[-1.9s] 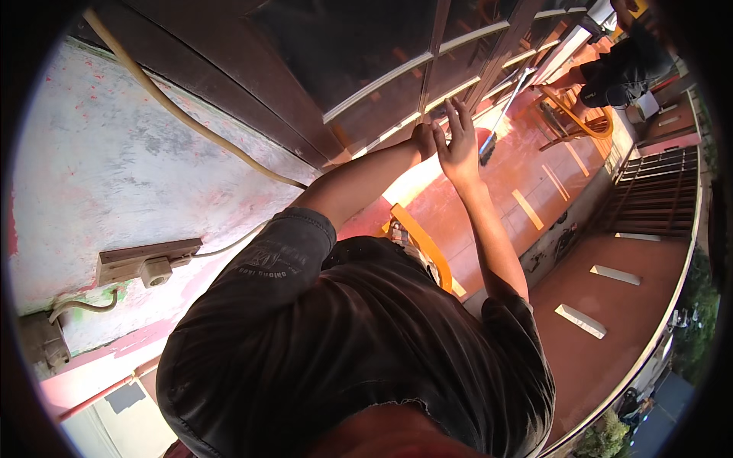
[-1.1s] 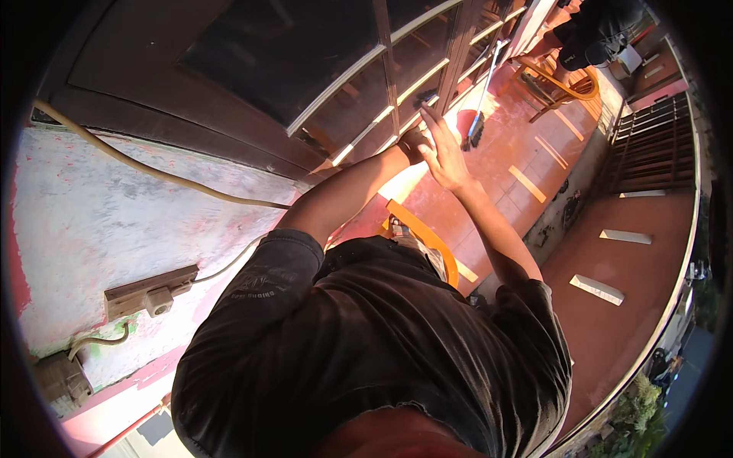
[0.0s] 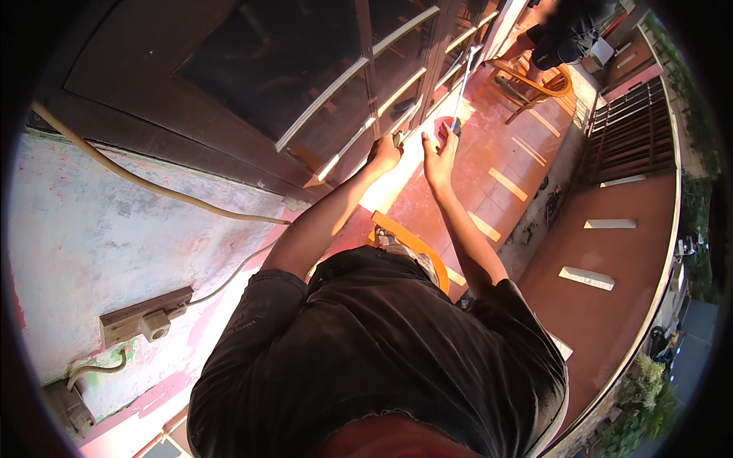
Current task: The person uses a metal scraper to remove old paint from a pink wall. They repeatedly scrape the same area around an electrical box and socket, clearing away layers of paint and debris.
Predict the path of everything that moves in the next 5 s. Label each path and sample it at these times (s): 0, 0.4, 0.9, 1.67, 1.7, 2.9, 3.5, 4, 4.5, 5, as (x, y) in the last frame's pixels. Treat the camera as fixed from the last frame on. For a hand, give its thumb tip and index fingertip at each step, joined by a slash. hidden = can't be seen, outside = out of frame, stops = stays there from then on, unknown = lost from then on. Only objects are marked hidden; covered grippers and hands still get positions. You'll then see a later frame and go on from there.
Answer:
metal scraper with pale wooden handle: (395, 140) (418, 131) (413, 138) (405, 147) (399, 147) (411, 128) (432, 152) (361, 185) (184, 286) (65, 334)
left hand: (400, 148)/(397, 143) (428, 146)/(427, 126) (444, 149)/(442, 135) (413, 145)/(411, 129) (409, 138)/(402, 122) (451, 212)/(470, 186) (412, 186)/(414, 166) (248, 303)/(261, 270) (170, 358)/(158, 350) (127, 383)/(111, 386)
right hand: (422, 132)/(435, 124) (421, 124)/(410, 124) (424, 154)/(423, 158) (413, 146)/(407, 147) (414, 145)/(408, 147) (409, 120)/(397, 116) (423, 143)/(415, 141) (402, 240)/(403, 231) (214, 298)/(179, 278) (92, 339)/(55, 327)

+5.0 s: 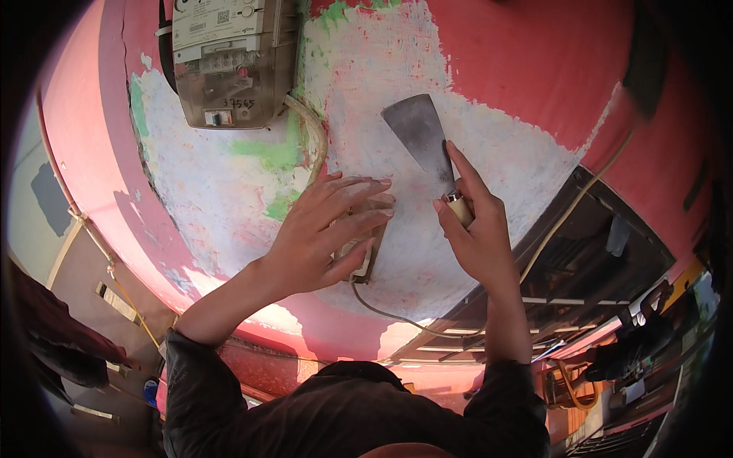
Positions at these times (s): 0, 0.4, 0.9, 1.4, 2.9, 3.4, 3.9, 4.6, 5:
metal scraper with pale wooden handle: (433, 158) (411, 164) (397, 143) (380, 97) (376, 78) (433, 134) (451, 147) (448, 120) (448, 129)
left hand: (362, 240)/(383, 219) (381, 182)/(401, 160) (377, 127)/(388, 116) (355, 81)/(384, 58) (345, 64)/(376, 44) (397, 98)/(423, 89) (416, 115)/(443, 108) (425, 97)/(437, 94) (412, 94)/(439, 83)
right hand: (441, 205)/(449, 148) (416, 208)/(426, 152) (414, 170)/(412, 177) (385, 114)/(391, 109) (380, 95)/(388, 96) (443, 146)/(453, 152) (462, 166)/(473, 185) (457, 146)/(461, 141) (456, 139)/(469, 154)

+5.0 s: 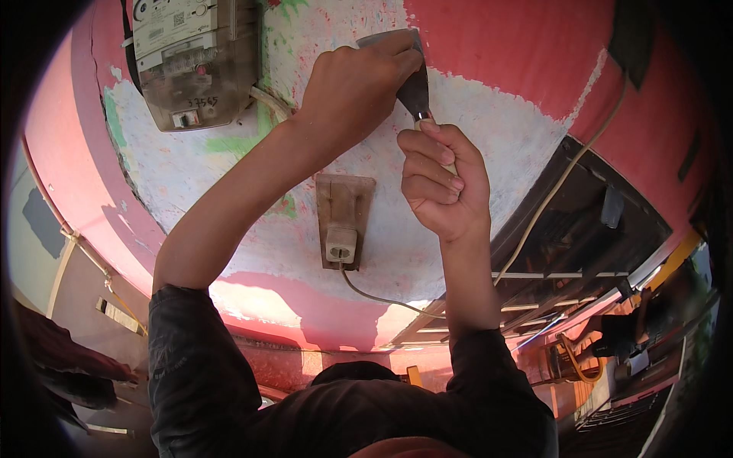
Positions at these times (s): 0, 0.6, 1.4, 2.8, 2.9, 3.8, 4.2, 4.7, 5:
metal scraper with pale wooden handle: (419, 103) (411, 82) (396, 23) (436, 271) (455, 288) (386, 300) (380, 318) (449, 218) (459, 179)
left hand: (379, 71)/(407, 57) (386, 45)/(397, 42) (363, 3)/outside (336, 300)/(345, 293) (334, 325)/(344, 318) (363, 331)/(365, 324) (365, 319)/(377, 310) (418, 274)/(416, 245) (462, 181)/(455, 184)
right hand: (428, 112)/(442, 127) (421, 88)/(438, 111) (407, 38)/(429, 67) (449, 293)/(443, 270) (464, 311)/(460, 288) (406, 307)/(391, 302) (382, 324)/(361, 307) (462, 244)/(443, 225) (468, 204)/(448, 186)

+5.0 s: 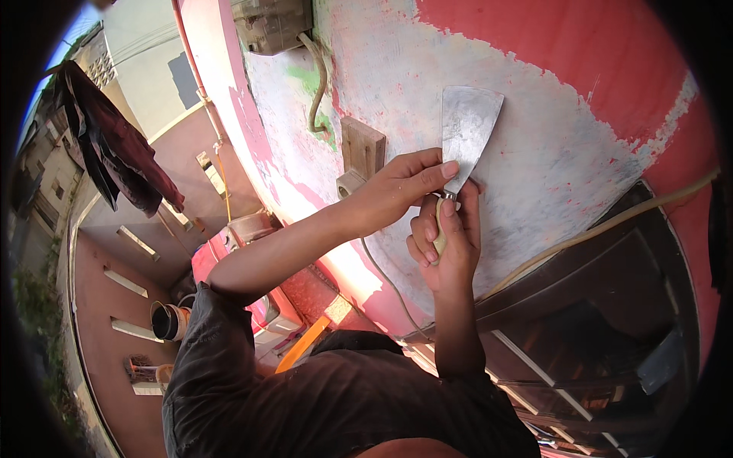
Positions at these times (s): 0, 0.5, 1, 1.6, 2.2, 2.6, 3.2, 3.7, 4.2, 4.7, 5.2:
metal scraper with pale wooden handle: (459, 168) (455, 129) (424, 71) (448, 100) (440, 102) (436, 83) (439, 61) (429, 75) (424, 13) (413, 20) outside
left hand: (450, 165)/(461, 176) (454, 82)/(471, 115) (438, 22)/(461, 60) (448, 86)/(449, 62) (450, 78)/(444, 73) (452, 70)/(450, 60) (459, 54)/(450, 38) (456, 52)/(441, 34) (448, 11)/outside outside outside
right hand: (453, 200)/(446, 172) (447, 150)/(443, 125) (400, 79)/(400, 65) (439, 119)/(440, 113) (429, 115)/(423, 93) (406, 98)/(414, 92) (422, 78)/(419, 60) (401, 70)/(414, 71) (390, 23)/(406, 27) (386, 17)/(390, 30) outside

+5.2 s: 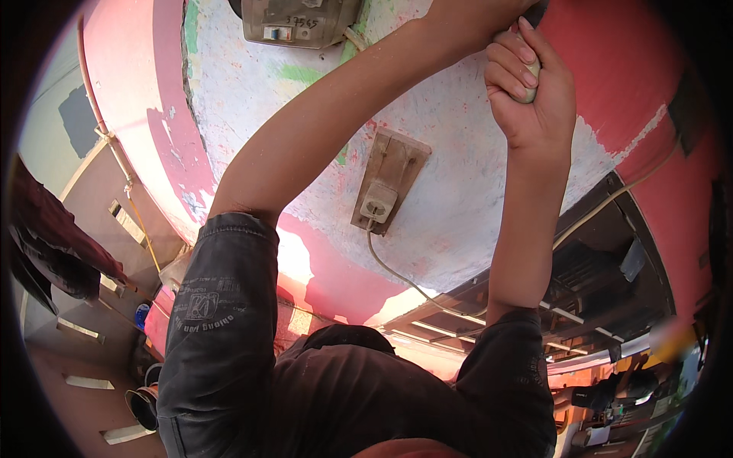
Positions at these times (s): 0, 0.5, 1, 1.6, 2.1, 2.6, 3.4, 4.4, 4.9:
metal scraper with pale wooden handle: (529, 21) (438, 238) (436, 247) (469, 225) (497, 172) (497, 127) (500, 100) (491, 47) (492, 41)
left hand: (514, 18)/(519, 10) (326, 264)/(331, 257) (348, 289)/(353, 283) (393, 283)/(399, 274) (506, 162)/(508, 175) (506, 84)/(503, 112) (502, 60)/(500, 83) (487, 5)/(494, 25) (483, 3)/(486, 17)
right hand: (521, 35)/(529, 46) (436, 259)/(433, 241) (440, 278)/(436, 259) (472, 256)/(461, 240) (506, 208)/(495, 173) (510, 153)/(511, 137) (514, 123)/(515, 115) (511, 60)/(520, 51) (514, 65)/(521, 55)

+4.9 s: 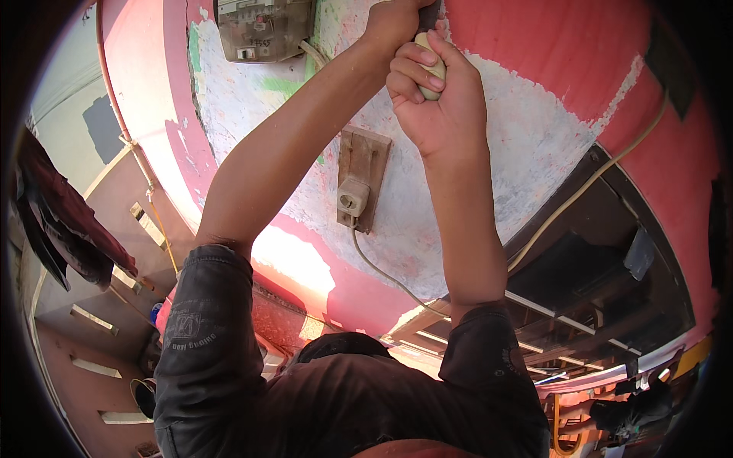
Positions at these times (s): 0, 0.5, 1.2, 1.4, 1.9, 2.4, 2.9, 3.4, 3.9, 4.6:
metal scraper with pale wooden handle: (427, 25) (405, 22) (424, 38) (425, 12) (433, 37) (416, 10) (397, 16) (433, 214) (442, 265) (434, 268)
left hand: outside/(433, 7) outside/(427, 12) (418, 0)/(424, 15) outside outside/(435, 17) outside outside (333, 224)/(343, 234) (373, 267)/(378, 274) (395, 297)/(401, 289)
right hand: (429, 37)/(437, 26) (400, 26)/(413, 17) (428, 45)/(431, 38) (430, 10)/(433, 4) (440, 43)/(447, 28) outside/(418, 2) outside (444, 240)/(435, 224) (440, 298)/(441, 279) (436, 302)/(429, 281)

